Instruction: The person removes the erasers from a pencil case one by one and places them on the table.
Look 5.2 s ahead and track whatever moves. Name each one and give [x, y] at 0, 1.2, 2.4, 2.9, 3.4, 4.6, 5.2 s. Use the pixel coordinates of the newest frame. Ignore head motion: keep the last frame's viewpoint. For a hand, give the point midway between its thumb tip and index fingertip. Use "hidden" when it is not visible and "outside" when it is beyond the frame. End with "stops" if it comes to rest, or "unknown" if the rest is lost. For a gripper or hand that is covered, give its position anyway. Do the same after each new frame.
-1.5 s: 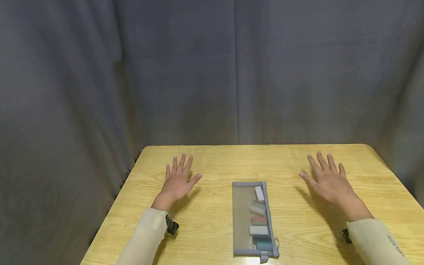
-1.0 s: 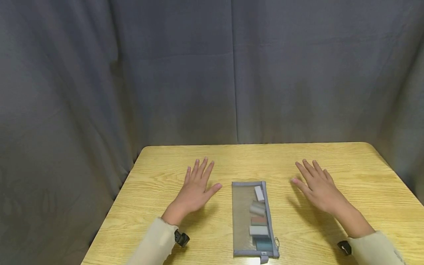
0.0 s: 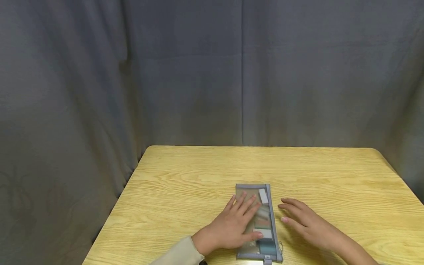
left hand: [259, 211] [267, 222] stops
right hand: [277, 206] [274, 234] [275, 245] [275, 237] [274, 226] [272, 212] [270, 204]

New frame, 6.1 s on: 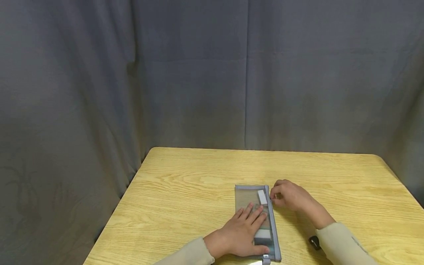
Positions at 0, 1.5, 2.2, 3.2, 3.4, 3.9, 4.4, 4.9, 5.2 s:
right hand: [270, 196] [269, 187] [267, 184] [269, 182] [271, 185] [277, 204] [276, 219] [276, 226] [273, 225]

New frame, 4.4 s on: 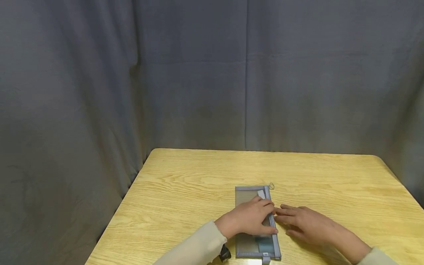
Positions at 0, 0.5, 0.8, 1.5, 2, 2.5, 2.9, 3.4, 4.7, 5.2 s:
left hand: [274, 217] [269, 212] [263, 213] [251, 212] [249, 205] [250, 206] stops
right hand: [276, 219] [275, 226] [273, 225] [271, 224] [272, 224] [271, 224] [271, 225] [269, 214] [256, 197] [257, 198]

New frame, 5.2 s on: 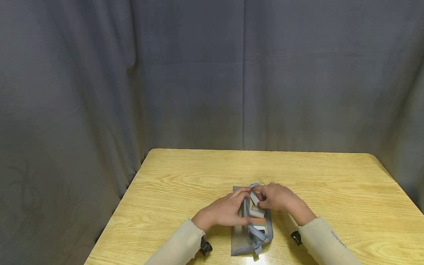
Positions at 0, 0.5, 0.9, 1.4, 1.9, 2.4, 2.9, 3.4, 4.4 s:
white eraser: [254, 198] [255, 198] [257, 197] [265, 197] [275, 195] [285, 195] [293, 196] [300, 198] [304, 199]
right hand: [255, 197] [253, 195] [255, 194] [264, 193] [273, 192] [282, 191] [289, 192] [297, 194] [300, 195]

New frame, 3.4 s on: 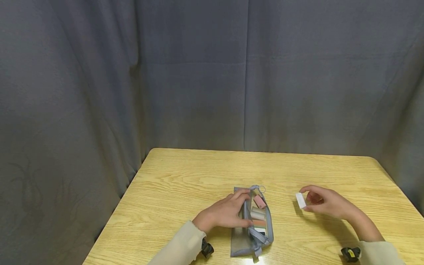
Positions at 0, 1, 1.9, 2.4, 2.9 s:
right hand: [297, 196] [301, 197] [300, 199] [299, 193] [293, 188]

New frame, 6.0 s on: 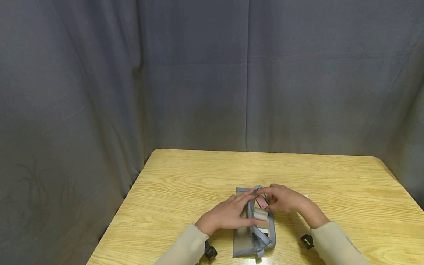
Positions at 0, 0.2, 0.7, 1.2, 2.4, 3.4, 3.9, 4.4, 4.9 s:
pink eraser: [262, 202] [262, 202] [262, 202] [263, 202] [268, 202] [287, 201] [297, 202] [306, 206] [314, 206]
right hand: [259, 198] [259, 198] [261, 199] [261, 200] [266, 199] [283, 197] [293, 198] [301, 202] [308, 203]

